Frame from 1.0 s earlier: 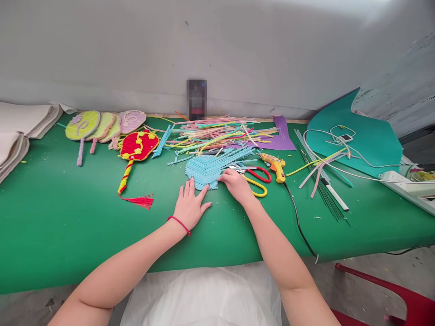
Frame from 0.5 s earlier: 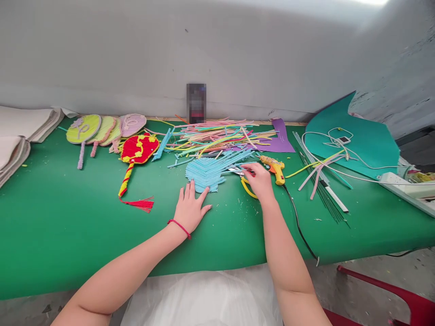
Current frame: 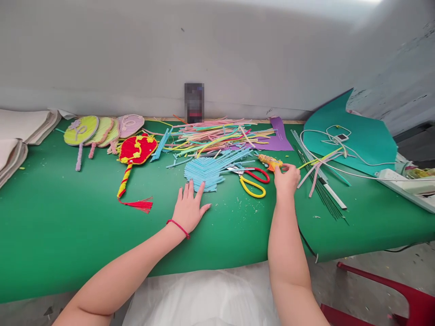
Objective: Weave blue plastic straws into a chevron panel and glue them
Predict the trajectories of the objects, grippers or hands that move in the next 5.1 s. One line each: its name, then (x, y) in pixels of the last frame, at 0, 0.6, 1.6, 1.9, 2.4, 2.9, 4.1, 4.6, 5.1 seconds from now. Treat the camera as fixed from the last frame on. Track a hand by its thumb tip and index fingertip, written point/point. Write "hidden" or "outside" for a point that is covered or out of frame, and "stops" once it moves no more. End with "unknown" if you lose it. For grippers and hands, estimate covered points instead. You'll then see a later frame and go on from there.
yellow hot glue gun: (274, 164) (281, 155) (241, 170) (237, 171) (233, 172) (243, 167) (230, 175) (230, 176) (234, 176)
bent blue straw: hidden hidden hidden hidden (205, 193) (205, 193) (210, 204) stops
left hand: (209, 203)/(203, 183) (201, 193)/(197, 179) (203, 187)/(204, 188) (203, 190)/(203, 192) (201, 186)/(201, 187) (202, 187)/(201, 190) (203, 193)/(202, 184) stops
right hand: (278, 166)/(281, 165) (282, 161)/(284, 164) (235, 184)/(244, 176) (235, 186)/(241, 177) (233, 187)/(237, 178) (239, 180)/(245, 173) (233, 189)/(235, 178) (233, 189)/(234, 179) (237, 189)/(238, 180)

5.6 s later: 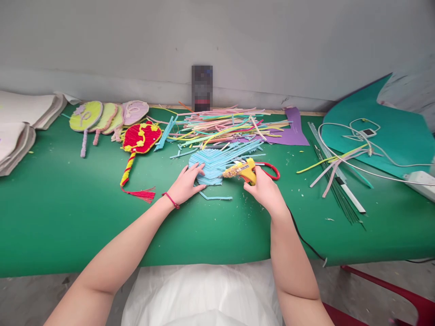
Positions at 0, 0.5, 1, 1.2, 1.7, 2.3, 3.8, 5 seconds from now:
yellow hot glue gun: (244, 169) (248, 169) (242, 164) (224, 168) (218, 167) (218, 167) (230, 171) (277, 162)
left hand: (206, 186)/(205, 177) (206, 187)/(205, 178) (197, 180)/(194, 168) (198, 181)/(194, 162) unknown
right hand: (246, 184)/(248, 175) (251, 183)/(253, 176) (238, 178)/(243, 171) (224, 180)/(228, 172) (219, 179)/(222, 171) (221, 180)/(222, 172) (234, 184)/(233, 178) (267, 165)/(279, 169)

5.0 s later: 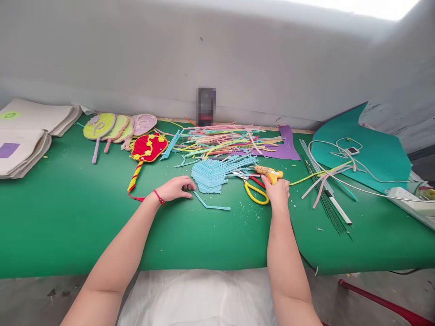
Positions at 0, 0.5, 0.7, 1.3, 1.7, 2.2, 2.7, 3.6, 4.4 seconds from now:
bent blue straw: (211, 207) (214, 189) (213, 189) (211, 191) (211, 187) (210, 188) (210, 189) hidden hidden
left hand: (195, 196)/(195, 192) (199, 187)/(196, 187) (201, 186)/(198, 188) (195, 182)/(194, 183) (196, 180)/(195, 180) (190, 180)/(190, 180) (194, 182)/(194, 181) (215, 210)/(216, 189) (214, 203)/(214, 187)
right hand: (263, 177)/(273, 181) (234, 180)/(233, 181) (230, 185)/(228, 181) (227, 189)/(224, 190) (229, 184)/(227, 185) stops

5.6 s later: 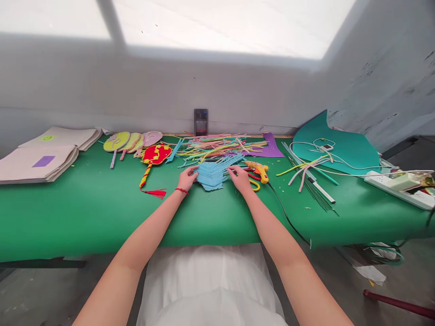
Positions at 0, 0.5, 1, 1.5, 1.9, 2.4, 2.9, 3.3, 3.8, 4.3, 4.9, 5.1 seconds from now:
blue chevron panel: (211, 175) (209, 173) (208, 181) (207, 192) (207, 189) stops
left hand: (200, 173)/(200, 167) (196, 171)/(195, 165) (198, 178)/(198, 172) (194, 190)/(195, 183) (192, 186)/(194, 183) (186, 186)/(189, 184) (190, 193)/(190, 191) stops
right hand: (230, 170)/(227, 169) (262, 171)/(263, 163) (267, 173)/(268, 165) (260, 168)/(258, 162) (226, 189)/(221, 183) (222, 203)/(217, 193) (210, 216)/(203, 203) stops

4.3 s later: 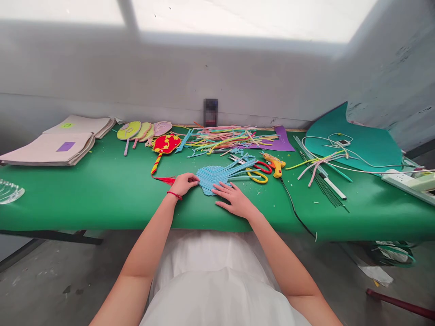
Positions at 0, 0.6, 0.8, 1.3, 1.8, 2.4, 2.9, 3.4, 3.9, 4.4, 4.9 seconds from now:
left hand: (199, 183)/(199, 182) (198, 183)/(199, 182) (198, 183)/(199, 183) (198, 183)/(199, 183) (199, 183)/(198, 183) (197, 176)/(198, 175) (214, 187)/(214, 188) (215, 187)/(216, 188) (214, 188)/(216, 189) (213, 188)/(216, 189) (213, 188)/(217, 186)

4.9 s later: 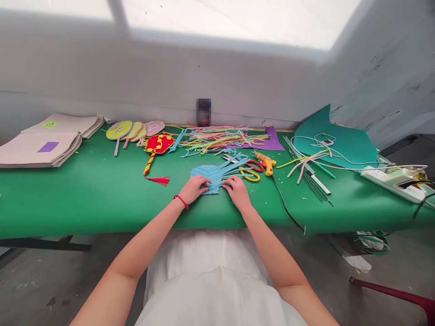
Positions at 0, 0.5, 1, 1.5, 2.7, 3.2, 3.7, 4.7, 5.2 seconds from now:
left hand: (207, 188)/(212, 185) (208, 188)/(213, 186) (208, 188)/(213, 186) (208, 187)/(213, 186) (215, 193)/(218, 185) (215, 196)/(220, 185) stops

